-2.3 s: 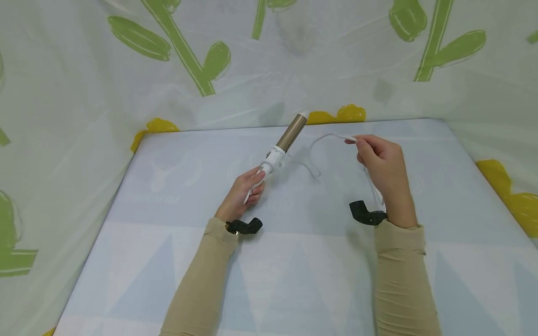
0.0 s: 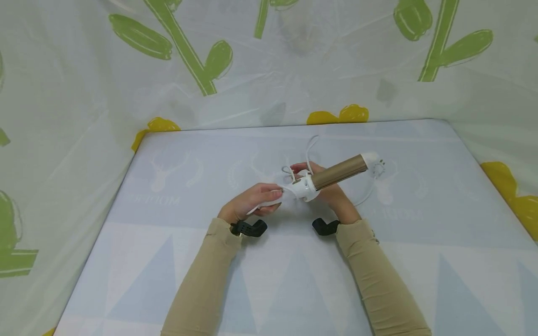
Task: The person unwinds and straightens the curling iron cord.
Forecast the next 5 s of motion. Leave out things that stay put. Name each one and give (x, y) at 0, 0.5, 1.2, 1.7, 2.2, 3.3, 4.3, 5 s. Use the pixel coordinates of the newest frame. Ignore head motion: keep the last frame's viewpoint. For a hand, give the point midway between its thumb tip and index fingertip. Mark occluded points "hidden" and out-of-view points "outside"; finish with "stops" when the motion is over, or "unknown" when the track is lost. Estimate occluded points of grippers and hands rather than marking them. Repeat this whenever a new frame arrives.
white and gold curling iron with cord: (310, 184) (315, 191) (298, 187) (297, 183) (278, 159) (276, 158) (299, 186) hidden
left hand: (278, 201) (284, 203) (274, 197) (272, 192) (260, 176) (258, 175) (272, 196) unknown
right hand: (292, 175) (288, 180) (334, 167) (357, 153) (352, 157) (357, 156) (357, 147) unknown

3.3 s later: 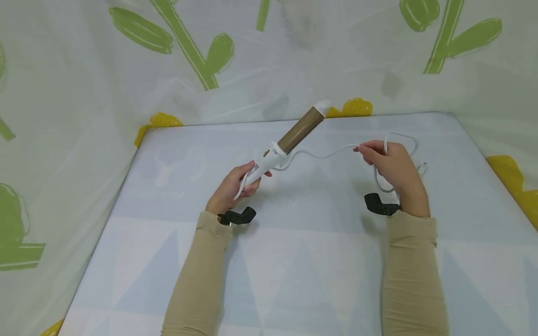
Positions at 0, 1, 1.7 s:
white and gold curling iron with cord: (277, 152) (301, 180) hidden
left hand: (260, 170) (274, 191) unknown

